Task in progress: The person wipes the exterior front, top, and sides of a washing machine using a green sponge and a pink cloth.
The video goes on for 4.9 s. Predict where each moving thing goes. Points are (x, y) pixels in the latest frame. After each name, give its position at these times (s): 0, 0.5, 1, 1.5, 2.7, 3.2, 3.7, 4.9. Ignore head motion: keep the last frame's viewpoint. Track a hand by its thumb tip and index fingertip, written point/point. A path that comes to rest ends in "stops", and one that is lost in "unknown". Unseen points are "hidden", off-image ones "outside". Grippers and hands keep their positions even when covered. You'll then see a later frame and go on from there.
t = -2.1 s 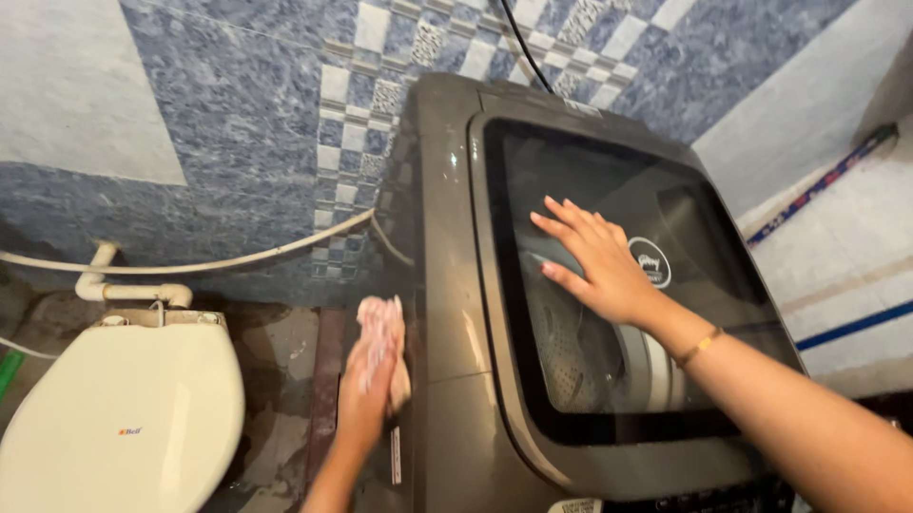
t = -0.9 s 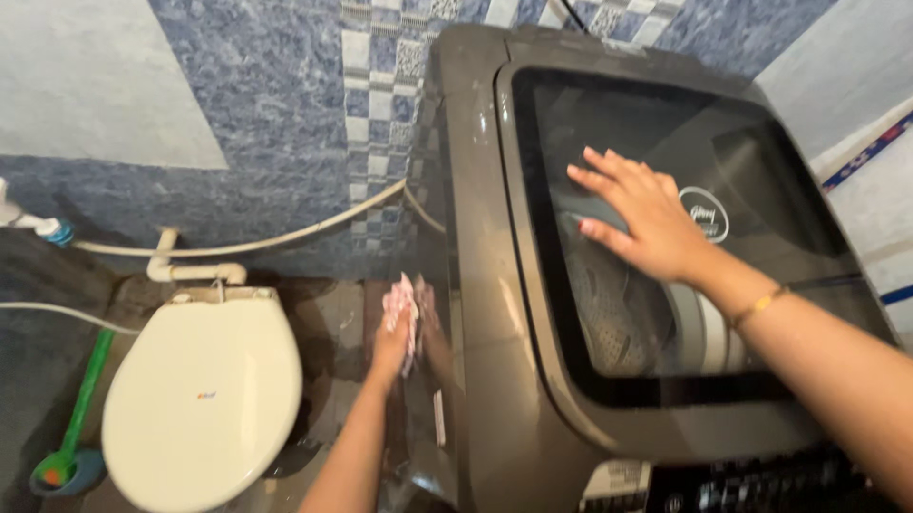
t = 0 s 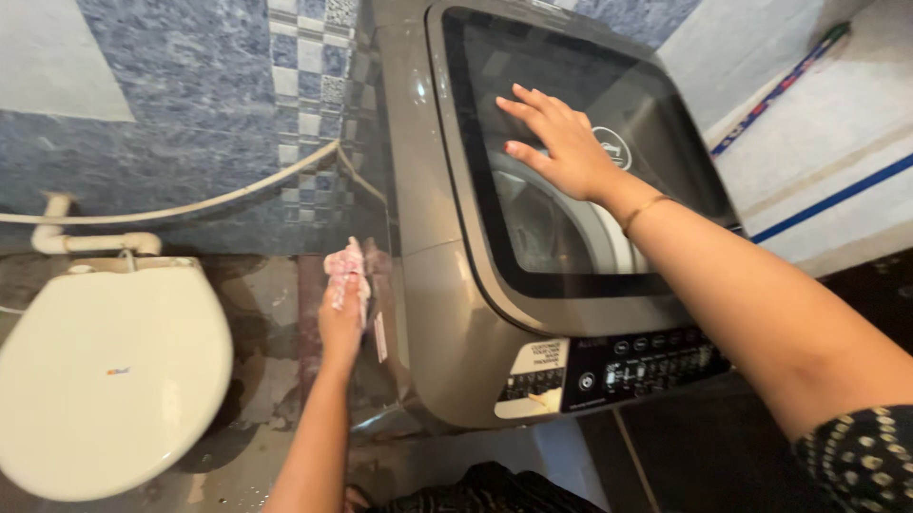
pink cloth: (347, 274) (351, 333) (334, 301) (360, 20) (339, 330) (334, 207) (346, 32) (386, 246)
left hand: (352, 280)/(352, 277) (354, 345)/(352, 328) (339, 304)/(341, 309) (370, 21)/(351, 3) (348, 348)/(344, 334) (337, 203)/(333, 187) (349, 29)/(350, 23) (398, 264)/(387, 233)
right hand: (509, 152)/(503, 105) (502, 152)/(499, 104) (500, 158)/(498, 109) (503, 158)/(501, 106) (494, 154)/(490, 105) (491, 146)/(487, 97) (496, 160)/(491, 109) (500, 156)/(495, 107)

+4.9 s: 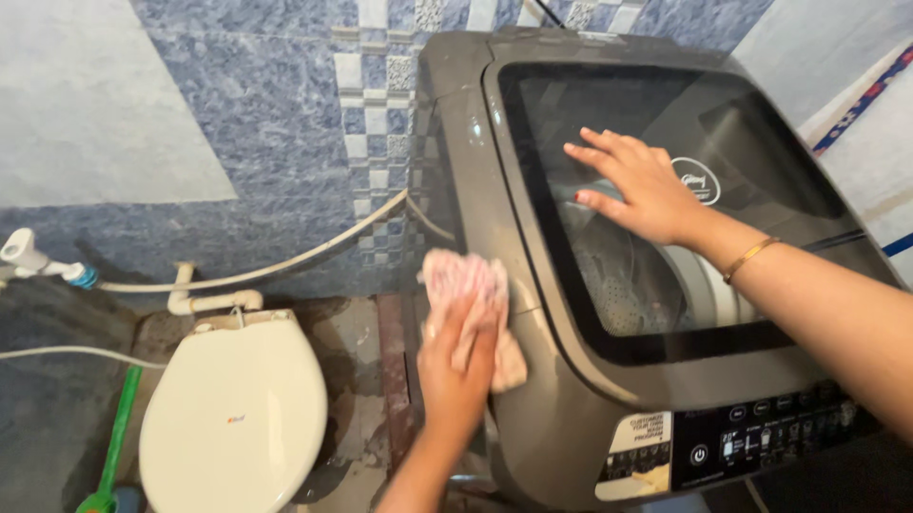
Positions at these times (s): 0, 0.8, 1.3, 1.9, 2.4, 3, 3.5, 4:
pink cloth: (471, 306) (408, 285) (428, 413) (462, 161) (436, 47) (408, 330) (431, 363) (445, 88)
left hand: (484, 323)/(471, 292) (408, 267)/(410, 261) (428, 405)/(438, 400) (485, 173)/(486, 144) (434, 39)/(431, 47) (408, 318)/(414, 312) (437, 375)/(437, 357) (461, 93)/(453, 79)

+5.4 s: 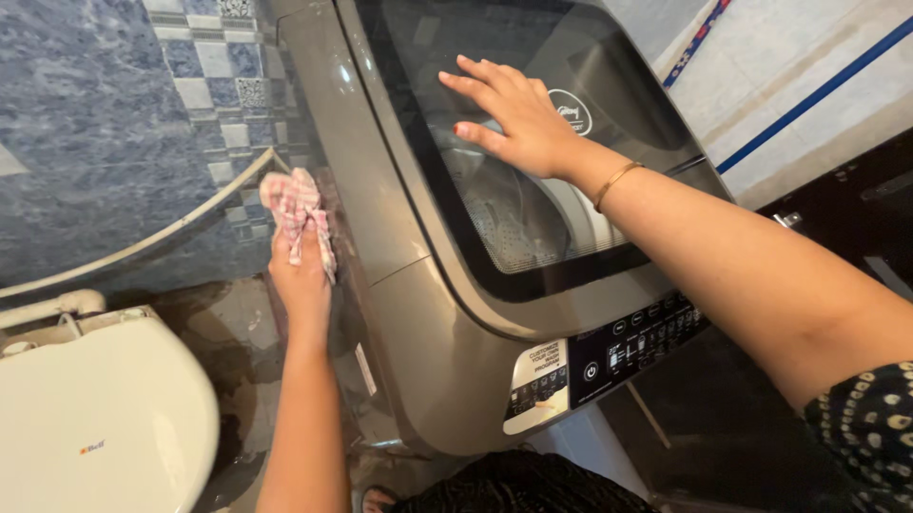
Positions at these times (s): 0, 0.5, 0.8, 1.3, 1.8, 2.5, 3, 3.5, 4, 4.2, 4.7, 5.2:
pink cloth: (298, 211) (307, 291) (302, 172) (308, 304) (317, 171) (333, 379) (349, 388) (320, 328) (318, 329) (288, 198) (286, 213) (311, 273)
left hand: (309, 224)/(304, 210) (310, 289)/(306, 284) (312, 198)/(301, 178) (313, 296)/(309, 290) (328, 202)/(313, 179) (339, 377)/(336, 370) (359, 400)/(348, 388) (327, 331)/(322, 327) (324, 327)/(316, 313) (296, 201)/(286, 185) (293, 211)/(293, 213) (324, 272)/(323, 275)
right hand: (461, 131)/(448, 75) (466, 122)/(453, 65) (464, 126)/(452, 70) (463, 114)/(450, 60) (465, 115)/(451, 58) (469, 109)/(451, 54) (470, 101)/(450, 47) (468, 106)/(447, 54) (473, 115)/(450, 61) (477, 117)/(456, 61) (480, 126)/(459, 70) (478, 99)/(456, 44)

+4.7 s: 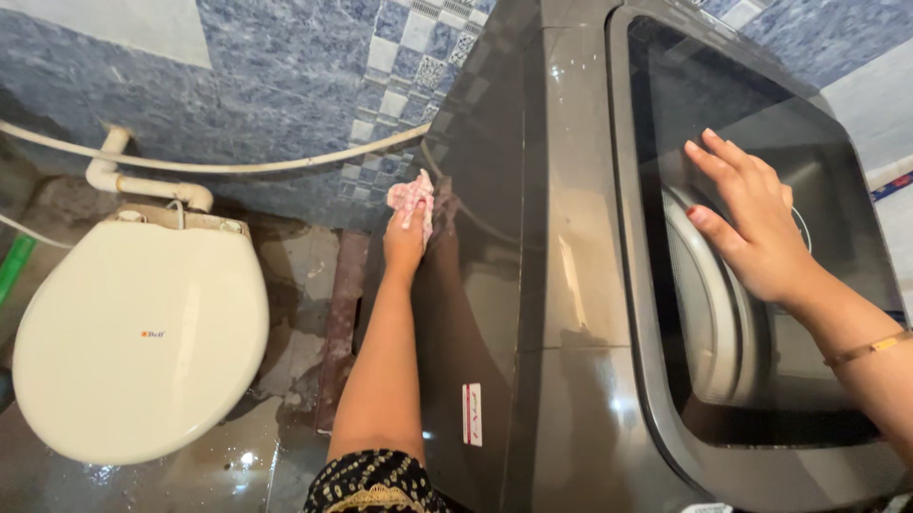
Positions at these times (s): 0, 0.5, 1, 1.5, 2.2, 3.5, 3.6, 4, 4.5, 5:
pink cloth: (412, 202) (405, 265) (433, 216) (406, 244) (423, 168) (395, 267) (427, 183) (467, 123) outside (556, 82)
left hand: (421, 204)/(416, 204) (418, 271)/(413, 272) (442, 215)/(440, 208) (416, 249)/(414, 230) (430, 178)/(428, 159) (408, 262)/(406, 246) (435, 192)/(430, 169) (466, 111)/(473, 91) (636, 72)/(611, 33) (580, 213)/(560, 142)
right hand: (691, 217)/(692, 152) (707, 191)/(706, 127) (550, 186)/(548, 119) (530, 199)/(528, 135) (532, 193)/(529, 125) (531, 198)/(529, 136) (530, 200)/(528, 139) (539, 159)/(567, 57) (778, 61)/outside (543, 145)/(534, 101)

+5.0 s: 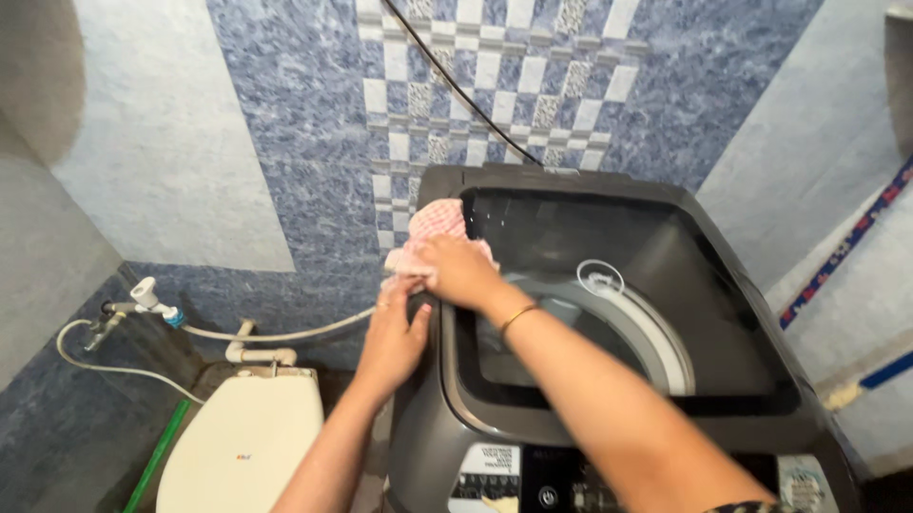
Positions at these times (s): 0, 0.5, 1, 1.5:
pink cloth: (435, 239) (647, 211) (649, 388) (558, 415)
left hand: (428, 307)/(413, 273) (415, 277)/(406, 251) (472, 284)/(467, 264) (495, 309)/(492, 285)
right hand: (433, 273)/(427, 251) (621, 238)/(622, 222) (690, 450)/(663, 420) (577, 491)/(552, 436)

